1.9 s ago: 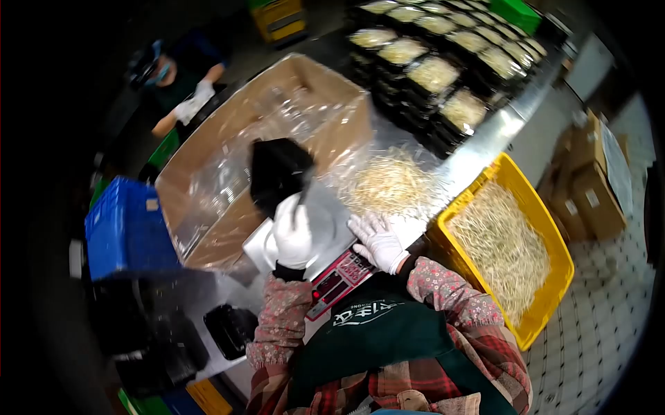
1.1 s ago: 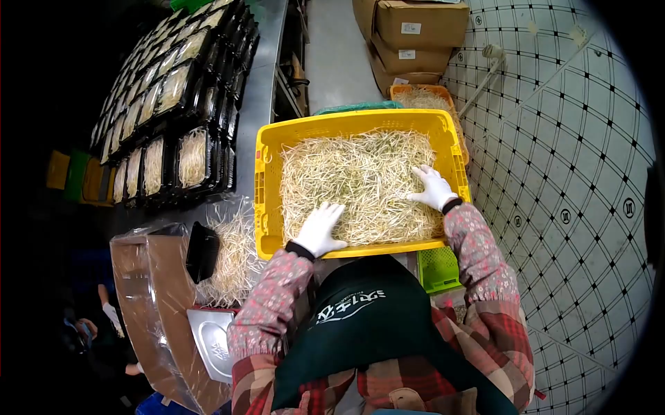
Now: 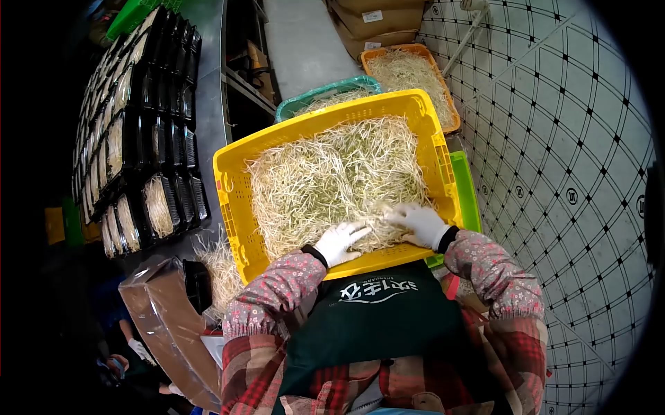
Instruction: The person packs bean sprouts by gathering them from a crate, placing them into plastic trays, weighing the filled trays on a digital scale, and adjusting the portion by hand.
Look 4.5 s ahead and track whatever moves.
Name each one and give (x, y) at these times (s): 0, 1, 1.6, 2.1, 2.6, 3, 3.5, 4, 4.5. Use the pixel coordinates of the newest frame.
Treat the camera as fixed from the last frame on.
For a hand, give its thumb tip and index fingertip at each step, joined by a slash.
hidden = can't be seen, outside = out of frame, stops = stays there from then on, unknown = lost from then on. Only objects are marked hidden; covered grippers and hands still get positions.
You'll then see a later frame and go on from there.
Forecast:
handful of bean sprouts: hidden hidden hidden hidden hidden (313, 233) (306, 235) (302, 229) (284, 222)
left hand: (360, 253)/(371, 228) (286, 225)/(270, 201) (274, 197)/(255, 171) (275, 233)/(272, 218) (297, 268)/(293, 236) (288, 259)/(288, 240) (294, 250)/(270, 225) (277, 224)/(281, 216) (279, 234)/(293, 228)
right hand: (406, 236)/(389, 217) (380, 199)/(371, 163) (309, 177)/(303, 149) (301, 223)/(292, 205) (345, 256)/(319, 230) (346, 223)/(332, 209) (328, 225)/(339, 199) (312, 225)/(314, 204) (288, 218)/(284, 192)

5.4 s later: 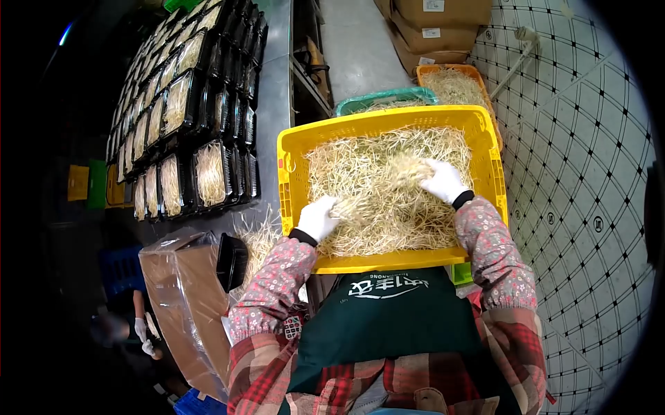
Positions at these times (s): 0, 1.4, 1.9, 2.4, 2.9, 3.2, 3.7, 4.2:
black plastic tray: (232, 261) (232, 261) (232, 261) (232, 261) (239, 263) (236, 268) (235, 346) (246, 355)
handful of bean sprouts: (400, 174) (403, 150) (376, 179) (384, 163) (382, 164) (350, 176) (237, 344) (249, 346)
left hand: (340, 215)/(339, 201) (347, 202)/(360, 188) (300, 209)/(291, 197) (217, 284)/(220, 291) (228, 288)/(231, 287) (219, 294)/(215, 290) (238, 364)/(229, 361) (247, 365)/(234, 363)
right hand: (420, 180)/(421, 163) (411, 159)/(413, 153) (368, 174)/(389, 140) (380, 177)/(393, 138) (385, 182)/(388, 151) (349, 203)/(338, 159) (237, 358)/(218, 358) (248, 364)/(229, 360)

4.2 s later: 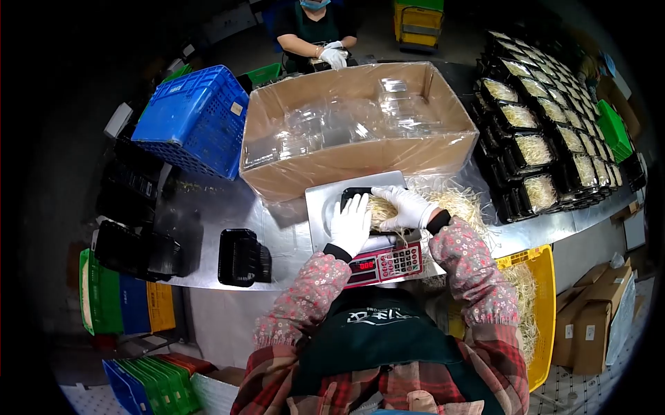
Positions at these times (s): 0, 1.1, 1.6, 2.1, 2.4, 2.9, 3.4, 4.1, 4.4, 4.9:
black plastic tray: (374, 211) (377, 198) (374, 200) (381, 191) (373, 193) stops
handful of bean sprouts: (378, 211) (389, 199) (381, 201) (385, 192) (379, 192) stops
loose bunch of bean sprouts: (455, 211) (455, 211) (455, 211) (455, 211) (441, 212) (440, 217) (445, 205) (454, 219) (463, 214) (448, 205)
left hand: (369, 215)/(366, 196) (389, 206)/(385, 181) (378, 200)/(374, 179) (380, 185)/(374, 162) (452, 257)/(464, 215) (439, 214)/(436, 206) (445, 232)/(455, 214) (455, 217)/(447, 207) (447, 214)/(457, 204) (451, 229)/(451, 211)
right hand: (383, 224)/(376, 191) (427, 182)/(426, 179) (390, 184)/(383, 175) (454, 166)/(457, 147) (455, 246)/(465, 202) (459, 218)/(460, 201) (464, 208)/(466, 185) (471, 220)/(470, 209) (486, 190)/(488, 183) (452, 208)/(466, 185)

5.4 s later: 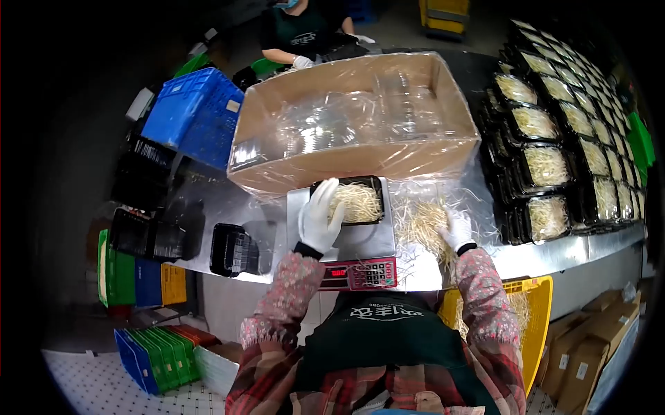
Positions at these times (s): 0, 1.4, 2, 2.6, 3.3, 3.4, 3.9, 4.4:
handful of bean sprouts: (353, 202) (350, 211) (342, 213) (342, 212) (357, 211) (359, 210) (350, 208) (350, 208)
loose bunch of bean sprouts: (427, 223) hidden (389, 257) stops
left hand: (342, 204)/(336, 183) (340, 209)/(340, 189) (310, 202)/(309, 183) (332, 204)/(331, 189) (354, 215)/(349, 195) (355, 217)/(350, 196) (285, 204)/(284, 191) (276, 217)/(276, 203)
right hand: (439, 228)/(445, 206) (371, 211)/(366, 192) (436, 211)/(439, 196) (352, 223)/(347, 181) (384, 209)/(388, 207) (391, 209)/(395, 204) (425, 230)/(430, 220) (400, 249)/(409, 242)

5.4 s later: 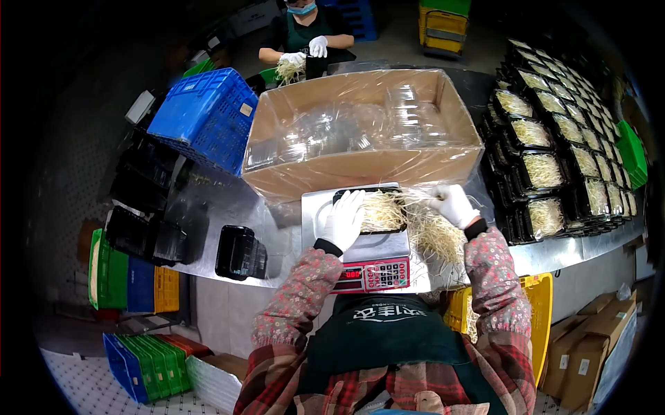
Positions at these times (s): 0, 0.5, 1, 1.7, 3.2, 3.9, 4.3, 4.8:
handful of bean sprouts: (378, 212) (384, 211) (380, 210) (381, 210) (369, 212) (369, 213) (368, 210) (357, 213)
left hand: (359, 210)/(361, 194) (378, 213)/(378, 194) (372, 208)/(369, 190) (377, 203)/(376, 192) (337, 200)/(335, 196) (339, 207)/(339, 204) (343, 229)/(341, 230) (374, 226)/(382, 229)
right hand: (424, 203)/(429, 202) (400, 219)/(402, 207) (445, 212)/(449, 205) (399, 165)/(397, 149) (392, 189)/(395, 185) (398, 195)/(402, 199) (401, 219)/(406, 219) (346, 194)/(351, 172)

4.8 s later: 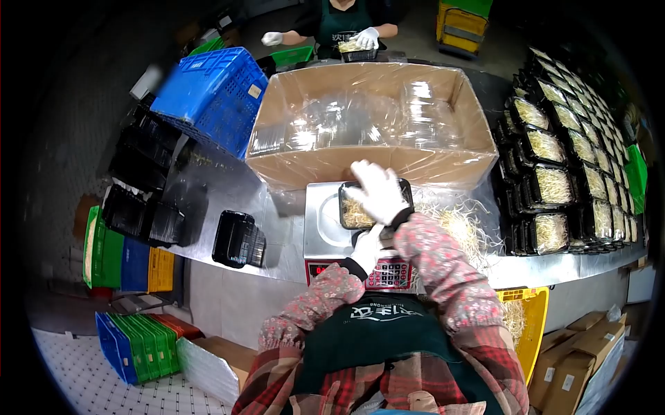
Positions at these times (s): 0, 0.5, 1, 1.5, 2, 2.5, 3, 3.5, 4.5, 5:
black plastic tray: (375, 204) (387, 215) (562, 233) (562, 224) stops
black plastic tray: (233, 239) (233, 239) (233, 239) (233, 239) (234, 238) (211, 201) (474, 230) stops
clear plastic lid: (375, 203) (387, 214) (563, 233) (563, 224) stops
handful of bean sprouts: (364, 210) (386, 216) (561, 233) (563, 224) stops
left hand: (380, 225)/(387, 228) (367, 228)/(367, 230) (421, 237)/(420, 213) (376, 212)/(369, 191) (248, 245)/(242, 244) (219, 214)/(221, 216) (456, 241)/(463, 240) (486, 315)/(487, 305) (464, 292)/(452, 288) (473, 296)/(453, 294)
right hand: (355, 190)/(361, 166) (404, 204)/(401, 200) (566, 247)/(569, 245) (563, 264)/(561, 259) (432, 231)/(437, 216) (400, 205)/(417, 188) (420, 314)/(426, 304) (500, 384)/(507, 383) (518, 326)/(516, 334) (513, 324)/(516, 332)

